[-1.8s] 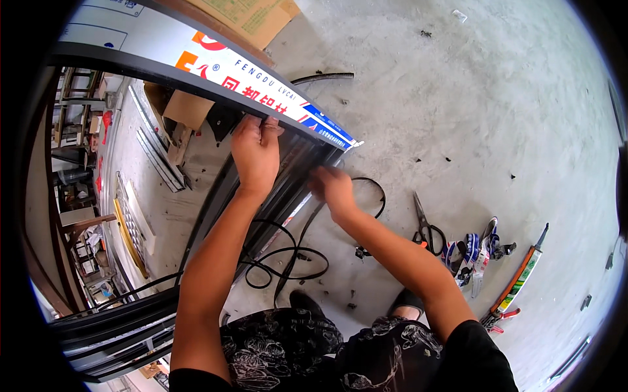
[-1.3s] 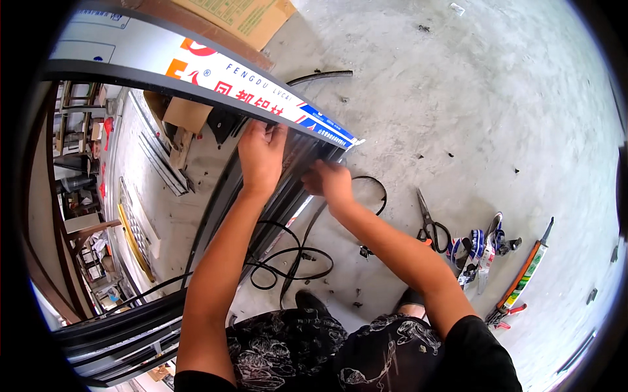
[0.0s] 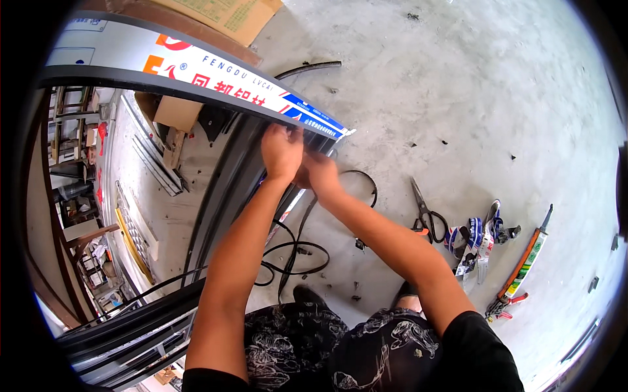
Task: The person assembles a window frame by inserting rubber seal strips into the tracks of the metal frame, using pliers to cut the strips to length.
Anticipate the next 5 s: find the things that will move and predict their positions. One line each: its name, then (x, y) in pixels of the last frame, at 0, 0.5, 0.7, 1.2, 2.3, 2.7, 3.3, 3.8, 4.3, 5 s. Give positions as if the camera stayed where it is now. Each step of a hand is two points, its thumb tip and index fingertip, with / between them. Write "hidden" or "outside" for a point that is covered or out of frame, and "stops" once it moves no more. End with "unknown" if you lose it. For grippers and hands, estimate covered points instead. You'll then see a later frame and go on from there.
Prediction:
black rubber seal strip: (311, 208) (310, 208) (309, 209) (308, 209) (308, 209) (306, 212) (302, 217) (302, 216) (287, 235) (285, 245)
left hand: (299, 127)/(292, 130) (270, 119)/(270, 121) (253, 114)/(257, 112) (294, 128)/(288, 127) (305, 135)/(294, 134) (307, 135)/(295, 135) (304, 132)/(295, 130) (301, 138)/(294, 139) (298, 143)/(292, 143) (250, 270)/(243, 257)

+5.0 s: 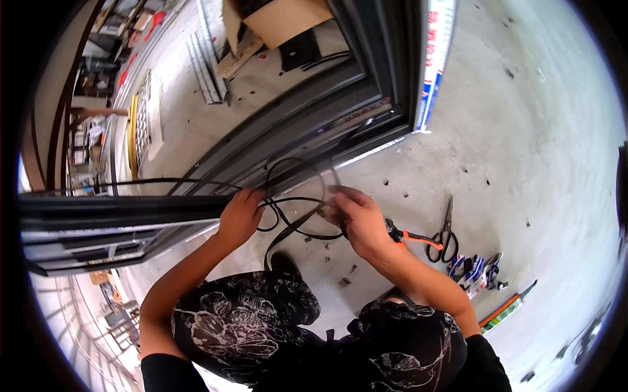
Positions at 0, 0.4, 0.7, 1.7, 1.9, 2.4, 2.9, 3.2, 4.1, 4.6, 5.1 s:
black rubber seal strip: (325, 199) (360, 192) (349, 181) (294, 198) (290, 197) (289, 181) (286, 182) (285, 182) (282, 171) (274, 173) (272, 176)
left hand: (264, 209)/(264, 193) (266, 180)/(266, 167) (247, 260)/(247, 254) (277, 225)/(277, 222) (256, 231)/(258, 225) (228, 222)/(229, 211) (229, 222)/(229, 215) (238, 224)/(238, 215) (244, 203)/(242, 199) stops
right hand: (339, 195)/(331, 191) (362, 199)/(354, 194) (349, 194)/(348, 185) (316, 180)/(316, 179) (361, 144)/(361, 138) (394, 117)/(394, 117) (376, 124)/(381, 123) (369, 128)/(372, 128) (342, 142)/(345, 141) (327, 148)/(332, 146) (315, 155)/(320, 152)

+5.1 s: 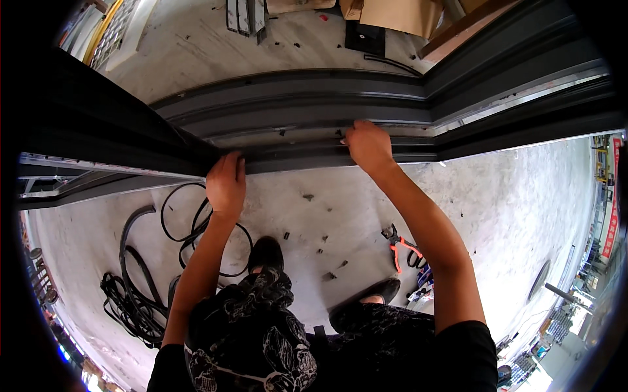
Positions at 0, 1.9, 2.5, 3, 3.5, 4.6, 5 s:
orange-handled cutting pliers: (398, 243) (398, 243) (398, 243) (398, 243) (363, 247) (278, 232) (288, 226)
black rubber seal strip: (292, 145) (285, 148) (279, 147) (263, 162) (267, 173) (292, 177) (284, 169)
left hand: (241, 161)/(238, 156) (212, 180)/(209, 182) (209, 182)/(207, 182) (236, 217)/(238, 219) (259, 224)/(262, 226) (243, 236)/(242, 232) (198, 233)/(190, 226)
right hand: (346, 142)/(351, 141) (360, 140)/(368, 139) (356, 140)/(368, 138) (401, 234)/(410, 224) (369, 265)/(366, 243) (294, 243)/(286, 229) (295, 234)/(290, 219)

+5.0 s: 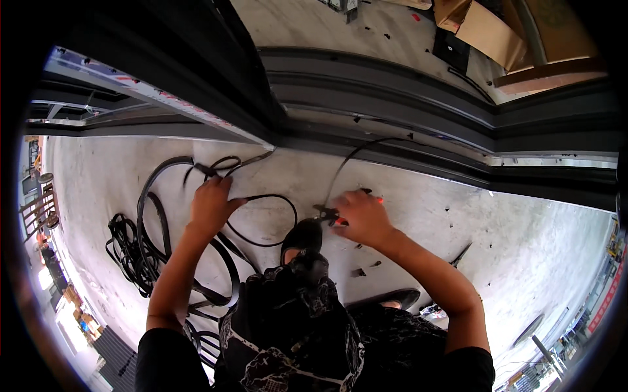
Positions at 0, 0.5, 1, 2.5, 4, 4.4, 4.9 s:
black rubber seal strip: (349, 157) (362, 142) (364, 136) (375, 148) (380, 143) (387, 141) (403, 147)
left hand: (240, 199)/(232, 189) (316, 184)/(315, 179) (283, 169)/(288, 166) (260, 173)/(264, 176) (261, 175)/(262, 175) (260, 174)/(260, 175) (285, 171)/(285, 169)
right hand: (342, 224)/(342, 208) (336, 184)/(331, 177) (315, 138)/(312, 133) (314, 130)/(311, 126) (327, 132)/(324, 127) (338, 134)/(336, 129) (361, 141)/(360, 135)

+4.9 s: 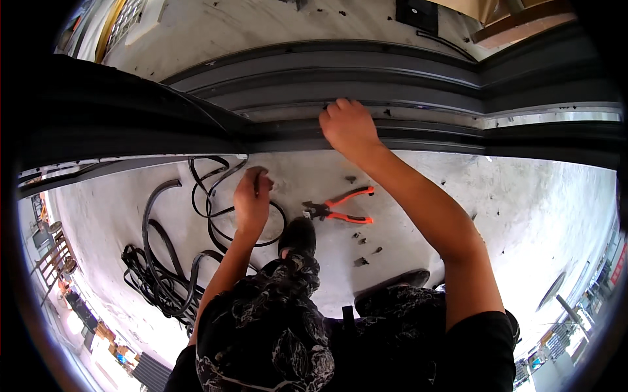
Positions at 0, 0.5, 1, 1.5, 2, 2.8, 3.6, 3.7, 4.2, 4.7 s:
black rubber seal strip: (381, 124) (326, 114) (352, 126) (356, 121) (353, 120) (342, 120) (352, 119) (355, 119) (359, 120) (333, 118)
left hand: (262, 175)/(263, 173) (318, 123)/(319, 113) (333, 122)/(326, 114) (336, 124)/(328, 113) (348, 123)/(343, 115) (336, 122)/(333, 115) (313, 122)/(309, 114) (312, 121)/(309, 113) (310, 123)/(311, 114) (251, 167)/(243, 161)
right hand: (333, 128)/(330, 122) (342, 126)/(342, 122) (375, 127)/(374, 116) (383, 123)/(389, 122) (368, 124)/(367, 121) (360, 124)/(359, 121) (390, 123)/(397, 121) (392, 122)/(400, 120) (402, 124)/(411, 124) (397, 131)/(398, 118)

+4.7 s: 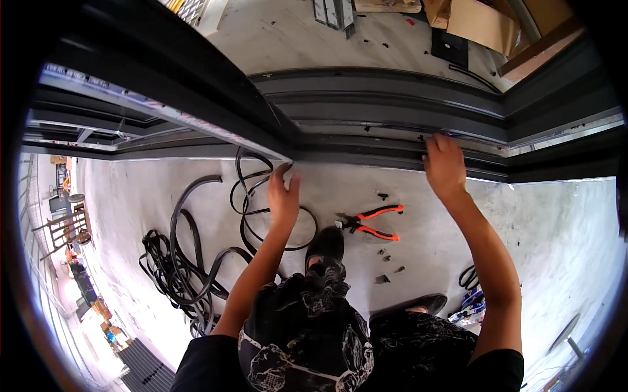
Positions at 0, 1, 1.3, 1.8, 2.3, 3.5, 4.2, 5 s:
orange-handled cutting pliers: (365, 222) (365, 222) (361, 222) (360, 222) (353, 216) (345, 218) (358, 218) (367, 223)
black rubber seal strip: hidden (276, 87) (273, 108) (275, 113) (321, 134) (372, 121) (277, 92) outside
left hand: (294, 174)/(287, 168) (304, 137)/(309, 137) (304, 138)/(307, 139) (300, 138)/(305, 140) (305, 216)/(308, 215) (308, 221)/(308, 216) (289, 198)/(278, 179) (192, 185)/(183, 161)
right hand: (429, 156)/(431, 144) (393, 210)/(388, 202) (381, 231)/(375, 220) (373, 225)/(368, 211) (373, 232)/(358, 208) (366, 233)/(352, 210) (361, 209)/(359, 192) (257, 86)/(264, 75)

